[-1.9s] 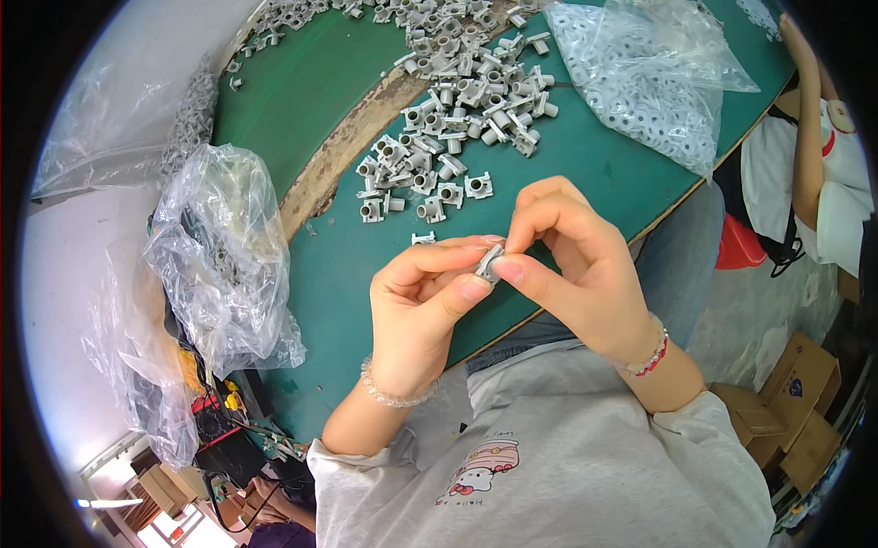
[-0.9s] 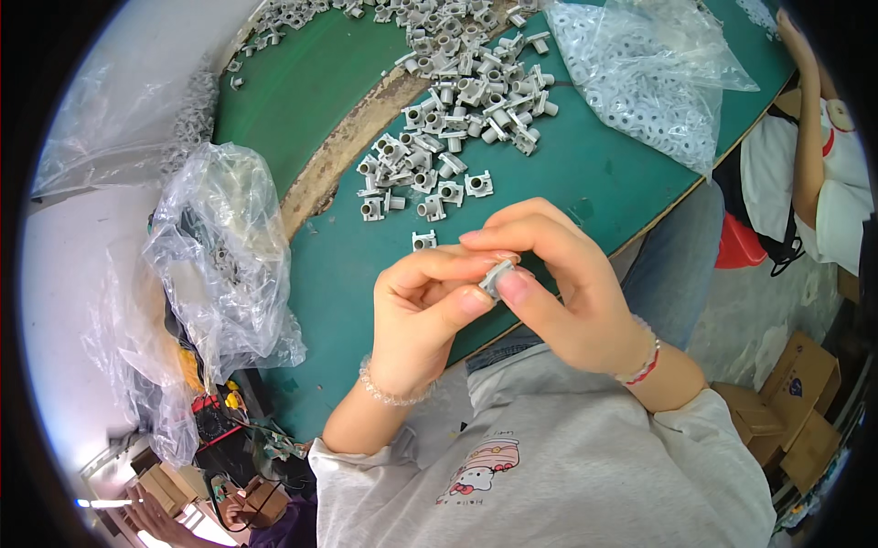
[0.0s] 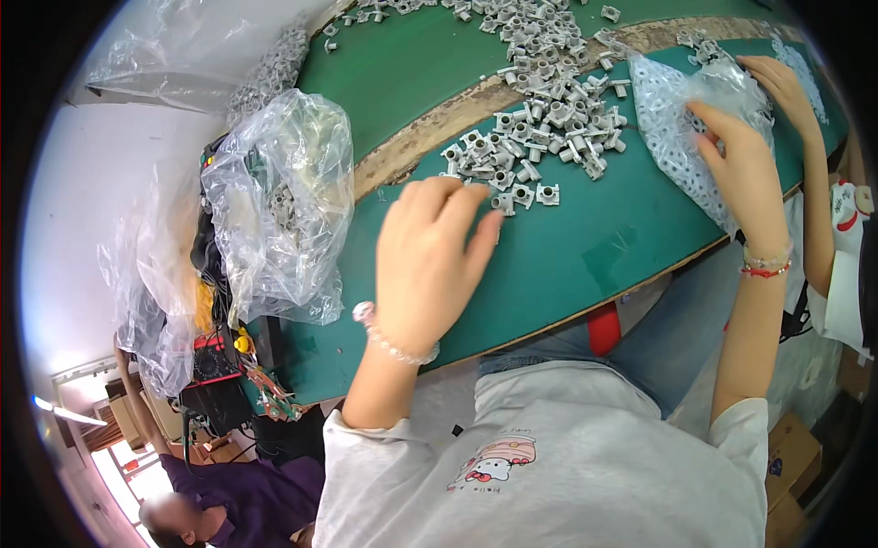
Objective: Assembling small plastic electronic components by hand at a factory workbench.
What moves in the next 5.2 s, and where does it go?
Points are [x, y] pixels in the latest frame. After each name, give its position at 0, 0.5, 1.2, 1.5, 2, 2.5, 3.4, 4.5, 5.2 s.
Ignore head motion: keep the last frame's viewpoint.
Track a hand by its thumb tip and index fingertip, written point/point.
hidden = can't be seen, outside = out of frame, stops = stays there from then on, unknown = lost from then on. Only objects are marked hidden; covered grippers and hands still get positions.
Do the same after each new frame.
grey plastic housing: [503, 204] [529, 215] [548, 254] [548, 273] [551, 288] [545, 302] hidden hidden hidden
grey plastic housing: [476, 203] [476, 203] [476, 203] [476, 203] [476, 203] [476, 203] [481, 203] [551, 301] [561, 291]
translucent ring insert: hidden hidden hidden [571, 267] [559, 284] hidden hidden hidden hidden
left hand: [486, 221]/[478, 196] [521, 232]/[515, 216] [532, 267]/[539, 244] [533, 294]/[533, 263] [537, 306]/[540, 281] [552, 296]/[549, 281] [481, 212]/[479, 190] [529, 299]/[537, 282] [533, 293]/[545, 279]
right hand: [703, 132]/[696, 106] [709, 123]/[710, 108] [651, 214]/[636, 198] [582, 263]/[583, 250] [565, 292]/[568, 265] [528, 298]/[533, 258] [570, 250]/[560, 238] [560, 308]/[567, 283] [579, 280]/[577, 277]

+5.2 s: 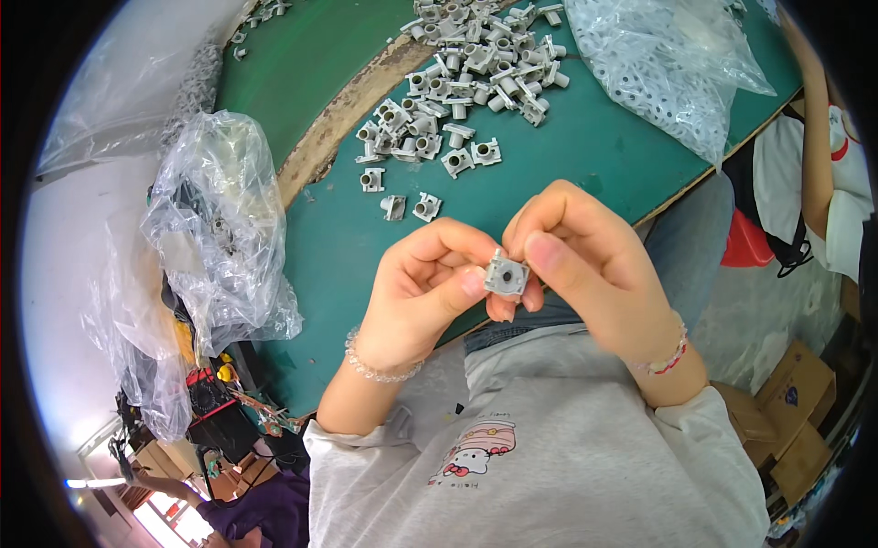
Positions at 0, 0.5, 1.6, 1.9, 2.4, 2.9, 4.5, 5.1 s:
grey plastic housing: [457, 162] [457, 162] [457, 162] [457, 162] [468, 168] [526, 209] [544, 238] [549, 243]
translucent ring insert: hidden hidden hidden hidden hidden [579, 231] [553, 236] [553, 242]
left hand: [476, 280]/[490, 258] [477, 269]/[491, 251] [138, 262]/[115, 249] [400, 186]/[395, 158] [458, 188]/[453, 162] [510, 219]/[516, 188] [527, 249]/[530, 219] [524, 251]/[532, 225]
right hand: [524, 258]/[524, 254] [516, 279]/[534, 266] [665, 46]/[659, 33] [652, 45]/[649, 35] [697, 90]/[702, 78] [577, 231]/[566, 209] [562, 233]/[560, 213] [563, 247]/[567, 217]

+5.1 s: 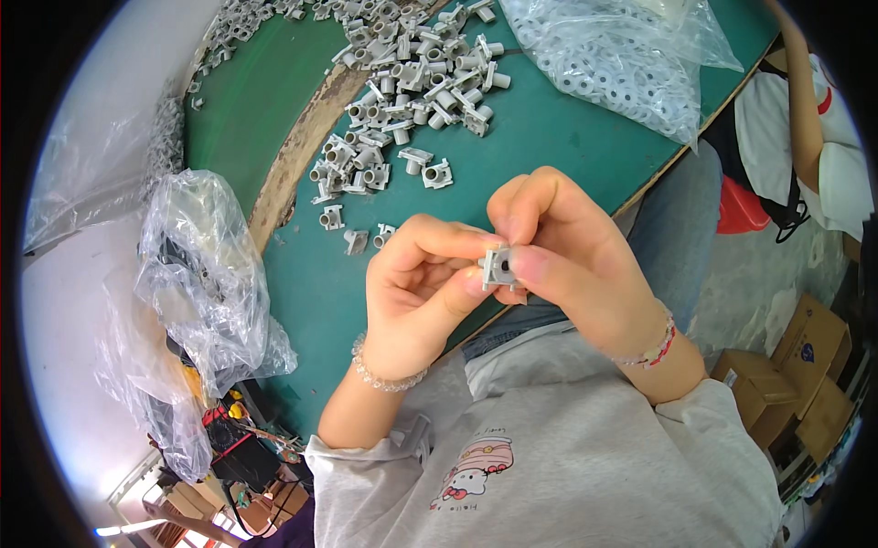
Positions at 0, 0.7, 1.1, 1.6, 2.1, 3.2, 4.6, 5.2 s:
grey plastic housing: [499, 267] [491, 261] [500, 261] [449, 253] hidden hidden hidden hidden
grey plastic housing: [436, 175] [436, 175] [436, 175] [436, 175] [436, 175] [450, 222] [484, 254] [473, 254]
translucent ring insert: hidden hidden hidden hidden hidden [471, 211] [487, 252] [474, 254]
left hand: [475, 279]/[480, 250] [468, 278]/[471, 250] [482, 270]/[490, 243] [434, 268]/[422, 242] [178, 302]/[151, 277] [438, 246]/[424, 223] [457, 264]/[456, 241] [443, 258]/[449, 237]
right hand: [512, 271]/[513, 238] [519, 260]/[515, 254] [514, 269]/[514, 265] [619, 131]/[623, 110] [625, 33]/[615, 20] [484, 219]/[462, 196] [505, 260]/[502, 239] [482, 233]/[476, 231]

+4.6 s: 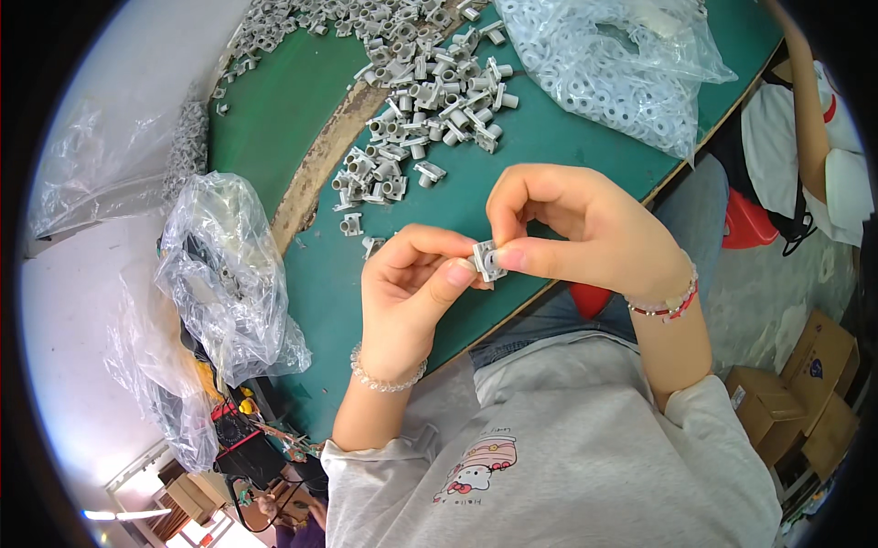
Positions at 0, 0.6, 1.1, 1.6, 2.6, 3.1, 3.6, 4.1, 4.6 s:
grey plastic housing: [488, 260] [479, 260] [481, 250] [497, 279] hidden hidden hidden hidden hidden
grey plastic housing: [372, 245] [372, 245] [372, 245] [372, 245] [403, 245] [436, 272] [463, 270] [469, 281] [471, 288]
translucent ring insert: hidden hidden hidden hidden hidden [587, 149] [468, 262] [474, 278] [478, 283]
left hand: [465, 270]/[465, 249] [452, 263]/[458, 245] [461, 259]/[465, 242] [471, 276]/[475, 257] [397, 258]/[388, 239] [432, 286]/[414, 255] [452, 292]/[440, 255] [457, 297]/[450, 266] [458, 301]/[453, 276]
right hand: [508, 266]/[505, 247] [488, 241]/[482, 239] [497, 242]/[502, 235] [505, 255]/[507, 244] [612, 53]/[608, 39] [602, 157]/[593, 129] [484, 272]/[479, 259] [475, 286]/[459, 241] [480, 305]/[456, 259]

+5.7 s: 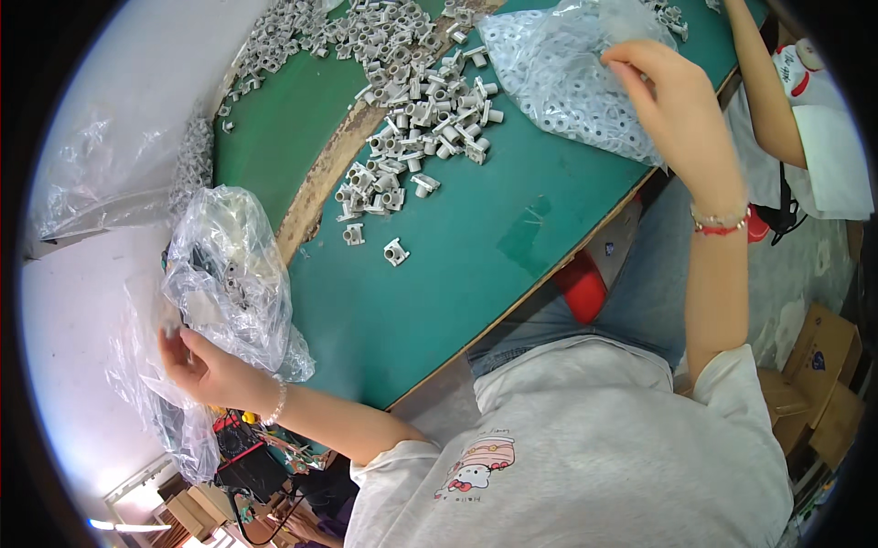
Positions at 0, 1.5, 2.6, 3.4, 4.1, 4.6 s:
grey plastic housing: [397, 252] [452, 282] [424, 275] hidden hidden hidden
grey plastic housing: [354, 234] [354, 234] [354, 234] [359, 238] [387, 239] [410, 274]
translucent ring insert: hidden [449, 279] [423, 274] hidden hidden hidden
translucent ring insert: hidden hidden hidden hidden [531, 205] [427, 279]
left hand: [184, 326]/[164, 326] [439, 292]/[440, 268] [395, 283]/[392, 265] [368, 242]/[347, 214] [390, 250]/[376, 238] [396, 285]/[392, 263]
right hand: [621, 65]/[615, 52] [459, 274]/[450, 252] [530, 182]/[517, 170] [586, 58]/[585, 44] [534, 213]/[532, 183] [437, 282]/[431, 266]

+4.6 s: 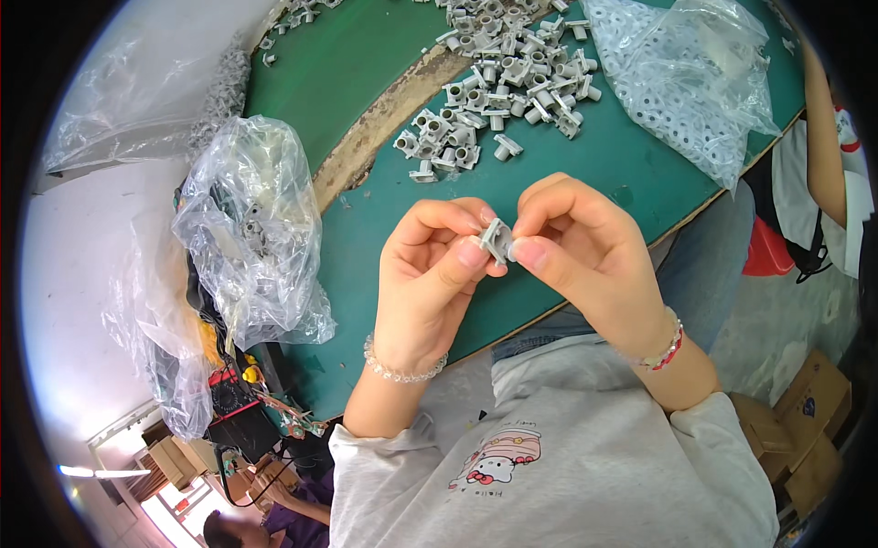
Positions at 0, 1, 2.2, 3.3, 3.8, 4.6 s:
grey plastic housing: [495, 241] [506, 247] [511, 254] [356, 213] hidden hidden
grey plastic housing: [424, 173] [424, 173] [424, 173] [424, 173] [424, 173] [447, 175]
left hand: [471, 251]/[467, 225] [480, 252]/[479, 236] [478, 249]/[481, 240] [326, 218]/[328, 212] [402, 191]/[398, 170] [436, 195]/[438, 173]
right hand: [524, 256]/[518, 236] [522, 242]/[517, 225] [527, 257]/[518, 233] [593, 225]/[577, 210] [730, 107]/[728, 92] [675, 81]/[668, 58]

